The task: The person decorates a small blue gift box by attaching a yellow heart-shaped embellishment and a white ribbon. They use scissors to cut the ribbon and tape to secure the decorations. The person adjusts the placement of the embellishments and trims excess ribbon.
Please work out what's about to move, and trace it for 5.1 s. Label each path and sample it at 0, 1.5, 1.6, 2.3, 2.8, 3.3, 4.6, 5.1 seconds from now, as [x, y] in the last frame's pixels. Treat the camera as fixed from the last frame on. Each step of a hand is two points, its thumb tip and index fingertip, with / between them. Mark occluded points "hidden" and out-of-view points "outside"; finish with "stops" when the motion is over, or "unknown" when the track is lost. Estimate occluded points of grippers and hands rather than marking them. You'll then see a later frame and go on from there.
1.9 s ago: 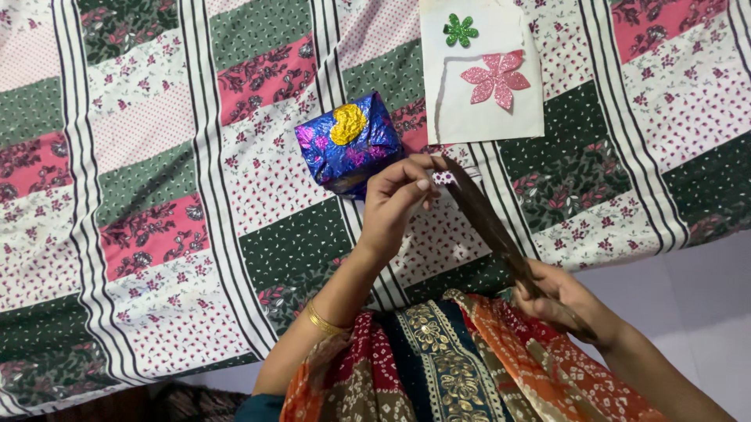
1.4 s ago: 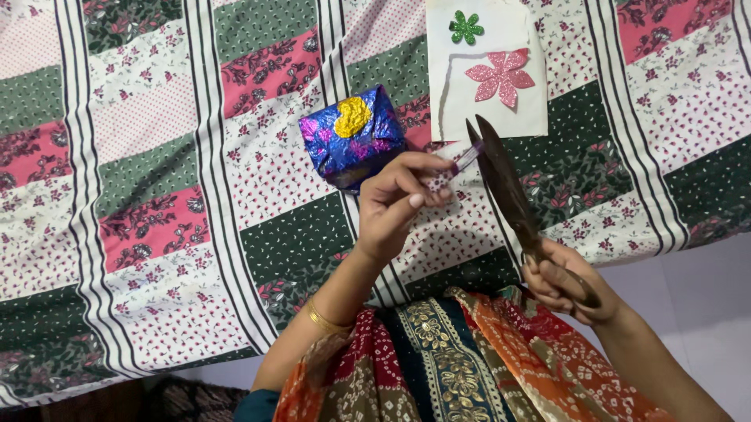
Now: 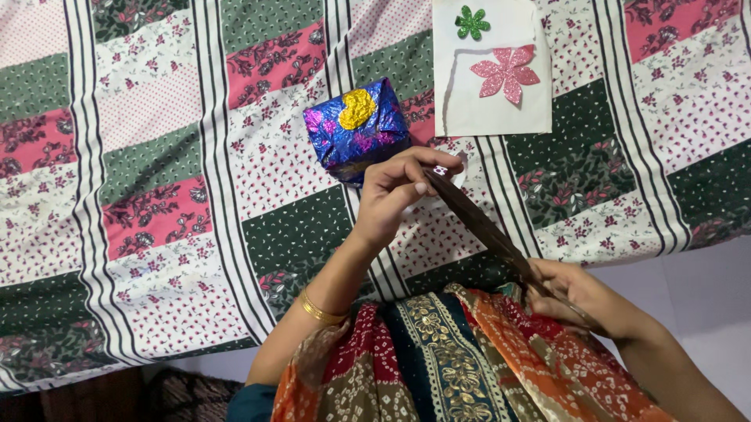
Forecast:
large metal scissors: [510, 256] [486, 119] [478, 124] [394, 149] [547, 112] [504, 133] [474, 115] [476, 119]
small white tape roll: [413, 204] [378, 212] [351, 216] [347, 225] [373, 217] [429, 226] [405, 219] [397, 244]
curled white ribbon strip: [459, 178] hidden hidden hidden [487, 195] stops
left hand: [422, 187]/[420, 197] [388, 197]/[394, 204] [338, 195]/[350, 200] [320, 204]/[336, 216] [359, 203]/[373, 208] [453, 228]/[463, 216] [421, 215]/[442, 196] [414, 214]/[429, 185]
right hand: [537, 308]/[524, 293] [441, 193]/[464, 183] [430, 199]/[454, 185] [391, 226]/[411, 207] [529, 158]/[545, 159] [485, 200]/[500, 198] [450, 177]/[471, 164] [464, 187]/[477, 176]

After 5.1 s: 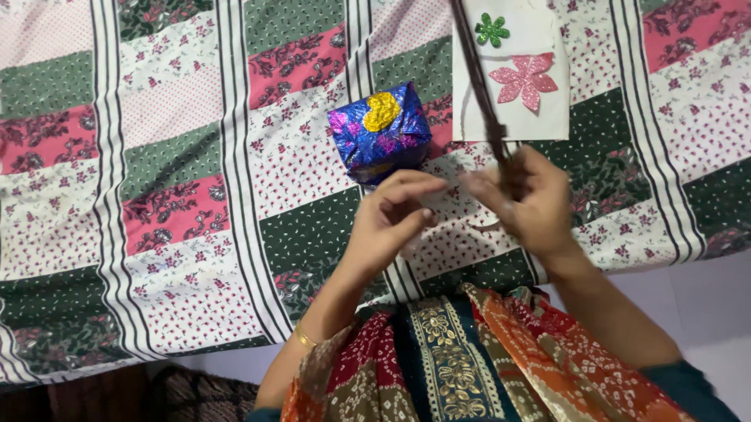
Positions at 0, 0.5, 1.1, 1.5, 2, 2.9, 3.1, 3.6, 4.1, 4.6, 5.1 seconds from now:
large metal scissors: [492, 123] [520, 256] [521, 244] [598, 162] stops
small white tape roll: [410, 243] [390, 245] [386, 251] [399, 265] [404, 280] hidden hidden hidden hidden hidden hidden
blue foil gift box with yellow heart: [379, 132] [379, 132] [379, 132] [379, 132] [379, 132] [395, 133] [402, 134] [403, 133] [397, 130] stops
left hand: [427, 214]/[444, 185] [407, 210]/[423, 177] [401, 219]/[423, 174] [425, 224]/[425, 144] [435, 244]/[440, 156] [406, 164]/[384, 123] [417, 175]/[396, 115] [413, 174]/[424, 140] [410, 171]/[424, 140] [411, 170]/[424, 140] [415, 170]/[426, 149]
right hand: [478, 189]/[490, 179] [566, 307]/[585, 294] [560, 297]/[589, 284] [606, 206]/[624, 186] [450, 212]/[456, 183] [433, 76]/[436, 72] [431, 89]/[436, 81] [442, 90]/[448, 78] [437, 119]/[439, 106] [436, 126]/[431, 111] [448, 166]/[427, 132]

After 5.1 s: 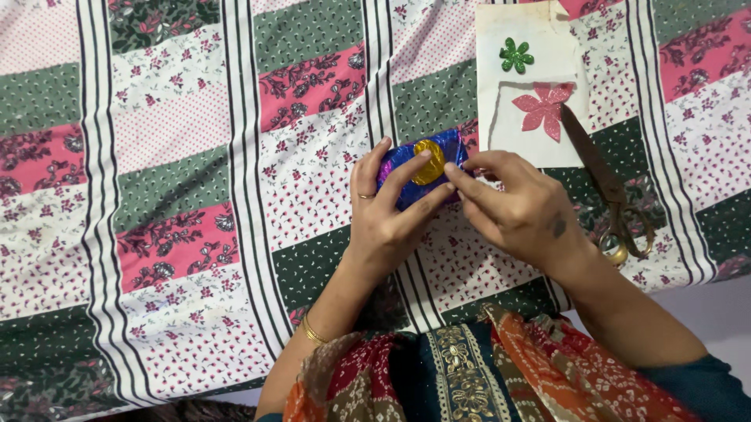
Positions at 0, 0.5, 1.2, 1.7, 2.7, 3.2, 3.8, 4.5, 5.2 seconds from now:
small white tape roll: hidden hidden [363, 252] [417, 257] [453, 233] [452, 251] [454, 261] [450, 251] [447, 267]
blue foil gift box with yellow heart: [425, 169] [431, 172] [412, 182] stops
left hand: [433, 203]/[447, 184] [442, 206]/[444, 184] [380, 269]/[352, 234] [429, 281]/[406, 226] [441, 270]/[439, 268] [443, 269]/[436, 237] [438, 272]/[435, 247] [437, 250]/[450, 257] [425, 265]/[436, 276]
right hand: [468, 200]/[450, 168] [449, 188]/[459, 127] [414, 259]/[405, 236] [423, 284]/[423, 235] [480, 234]/[477, 221] [481, 257]/[487, 237] [470, 272]/[477, 251] [469, 246]/[465, 230] [455, 279]/[459, 271]

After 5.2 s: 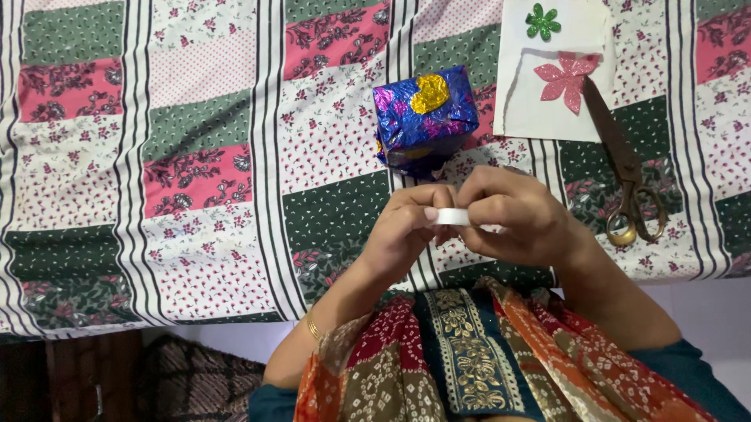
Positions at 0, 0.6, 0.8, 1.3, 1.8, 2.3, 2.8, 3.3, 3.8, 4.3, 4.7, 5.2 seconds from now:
small white tape roll: [452, 217] [436, 224] [431, 219] [432, 215] [436, 198] [438, 194] [429, 187] [442, 202] [441, 195] [447, 200] stops
left hand: [430, 214]/[440, 227] [403, 209]/[415, 237] [398, 192]/[410, 223] [407, 202]/[415, 221] [451, 231]/[443, 213] [447, 219]/[438, 203] [457, 220]/[431, 193] [452, 233]/[433, 208] [457, 221]/[435, 203] [452, 215]/[433, 210] stops
right hand: [459, 230]/[463, 218] [472, 237]/[467, 216] [467, 233]/[467, 204] [461, 219]/[473, 196] [450, 220]/[445, 165] [449, 228]/[462, 201] [452, 202]/[455, 182] [469, 212]/[457, 196] [466, 200]/[460, 193] [466, 216]/[453, 203] [477, 197]/[453, 196] [470, 191]/[452, 191]

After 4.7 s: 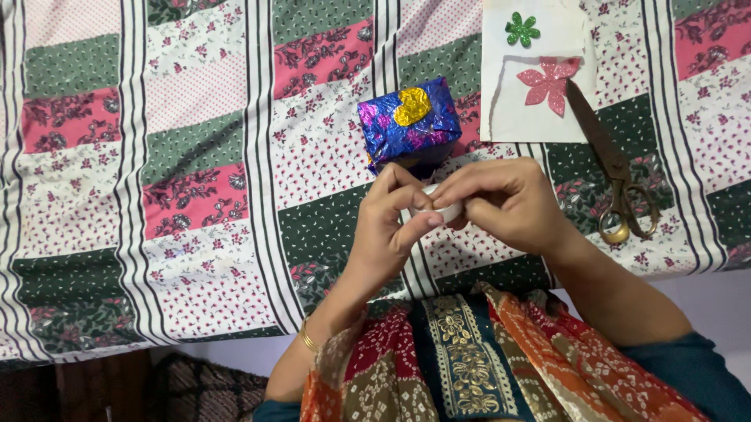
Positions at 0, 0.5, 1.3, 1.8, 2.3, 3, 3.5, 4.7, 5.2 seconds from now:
small white tape roll: [437, 203] [437, 203] [423, 190] [427, 191] [434, 205] [426, 211] [411, 210] [435, 216] [436, 216]
left hand: [444, 218]/[425, 212] [444, 217]/[426, 213] [452, 228]/[421, 198] [418, 187]/[423, 168] [415, 191]/[432, 174] [437, 214]/[438, 193] [432, 198]/[431, 198] [449, 215]/[465, 192] [455, 211]/[471, 181]
right hand: [465, 200]/[442, 200] [459, 194]/[441, 195] [452, 200]/[460, 191] [459, 203]/[462, 206] [470, 201]/[466, 208] [464, 184]/[462, 190] [446, 197]/[436, 163] [466, 174]/[466, 169] [597, 159]/[605, 146]

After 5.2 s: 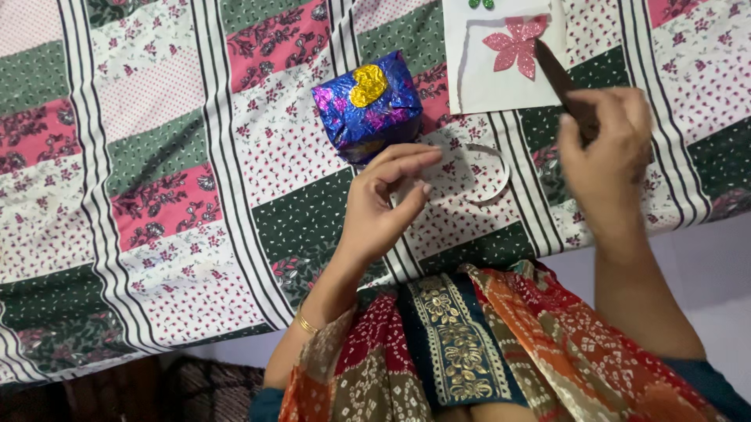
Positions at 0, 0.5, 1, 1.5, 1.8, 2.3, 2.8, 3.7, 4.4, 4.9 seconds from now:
large metal scissors: [563, 88] [592, 118] [566, 165] [485, 201] [476, 201] [461, 90] [469, 147] stops
small white tape roll: [405, 197] [421, 191] [409, 191] [366, 187] [359, 195] [373, 221] [366, 239] hidden hidden hidden
blue foil gift box with yellow heart: [367, 104] [367, 104] [367, 104] [367, 104] [367, 104] [367, 104] [367, 104] [357, 115] [353, 120] [351, 120]
left hand: [424, 189]/[437, 157] [440, 179]/[450, 145] [414, 171]/[429, 137] [373, 162]/[384, 125] [371, 168]/[379, 121] [377, 195]/[356, 116] [373, 213]/[345, 128] [351, 200]/[328, 125] [342, 184]/[349, 132] [342, 180]/[346, 131]
right hand: [569, 120]/[577, 106] [591, 176]/[622, 151] [590, 224]/[582, 226] [533, 257]/[535, 240] [517, 250]/[528, 238] [469, 135]/[483, 114] [377, 164]/[369, 145] [347, 83]/[339, 73] [353, 101]/[343, 94] [352, 109]/[336, 101]

